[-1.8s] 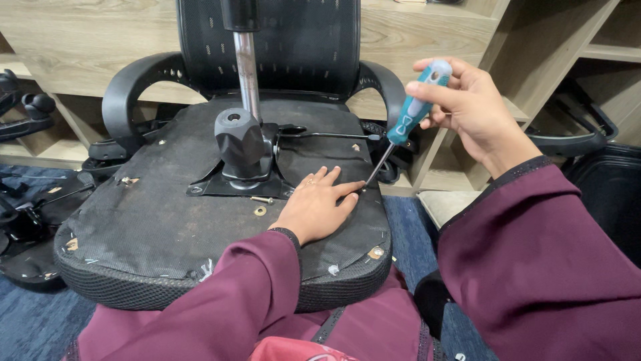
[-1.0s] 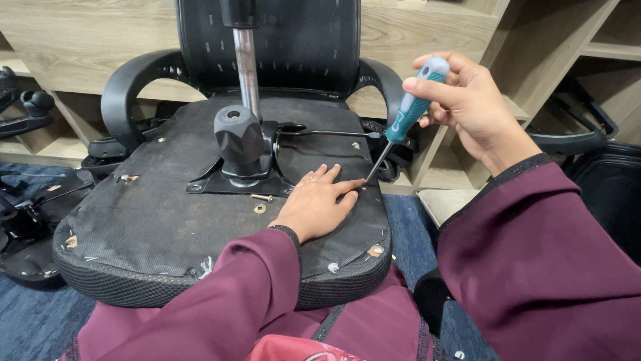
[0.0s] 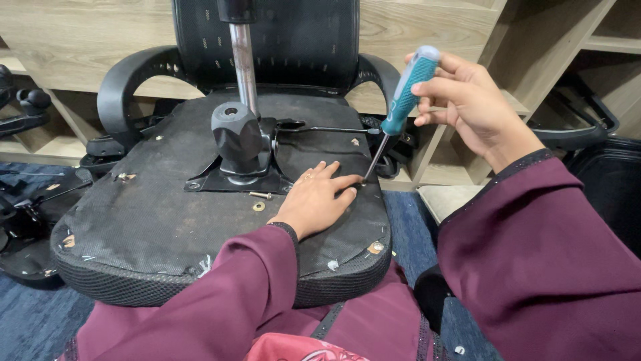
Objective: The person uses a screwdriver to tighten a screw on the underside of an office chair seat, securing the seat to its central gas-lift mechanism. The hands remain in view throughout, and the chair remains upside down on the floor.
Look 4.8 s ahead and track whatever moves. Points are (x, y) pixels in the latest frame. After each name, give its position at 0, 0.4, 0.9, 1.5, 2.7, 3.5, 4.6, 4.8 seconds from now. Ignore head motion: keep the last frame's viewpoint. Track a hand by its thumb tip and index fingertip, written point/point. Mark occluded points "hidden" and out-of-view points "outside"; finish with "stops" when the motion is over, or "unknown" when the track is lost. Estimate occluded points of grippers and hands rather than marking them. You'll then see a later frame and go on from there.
teal and grey screwdriver: (400, 110) (403, 111) (407, 111) (415, 104) (418, 106) (423, 112) (417, 115) (417, 111)
left hand: (352, 192)/(359, 177) (353, 192)/(359, 177) (359, 186)/(359, 180) (363, 182)/(354, 177) (363, 187)/(350, 178) (361, 181)/(347, 166) (361, 182)/(357, 182) (362, 175)/(356, 174)
right hand: (417, 86)/(408, 62) (410, 90)/(407, 76) (415, 82)/(417, 83) (426, 73)/(425, 73) (427, 76)/(429, 77) (434, 80)/(435, 86) (429, 86)/(429, 88) (431, 81)/(431, 83)

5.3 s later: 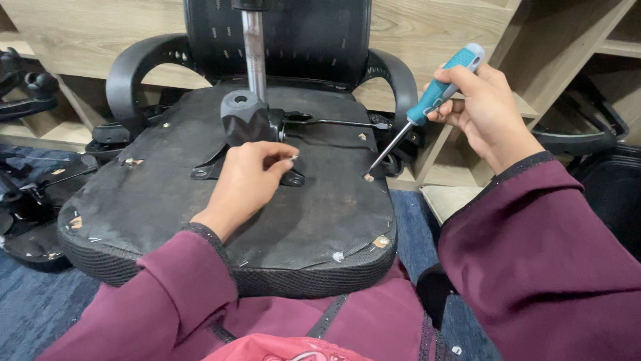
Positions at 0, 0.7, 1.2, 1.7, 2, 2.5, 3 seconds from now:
teal and grey screwdriver: (425, 107) (410, 117) (402, 137) (400, 138) (400, 137) (410, 145) (401, 142)
small metal screw: (293, 158) (272, 183) (264, 190) stops
left hand: (291, 163)/(294, 148) (273, 190)/(284, 180) (350, 209)/(360, 197) (380, 222)/(384, 212) (381, 224)/(383, 213) (375, 239)/(384, 222) (374, 237)/(384, 220)
right hand: (442, 72)/(442, 74) (418, 81)/(404, 72) (408, 105)/(389, 92) (410, 108)/(381, 81) (440, 79)/(403, 39) (443, 71)/(426, 56) (439, 71)/(412, 50)

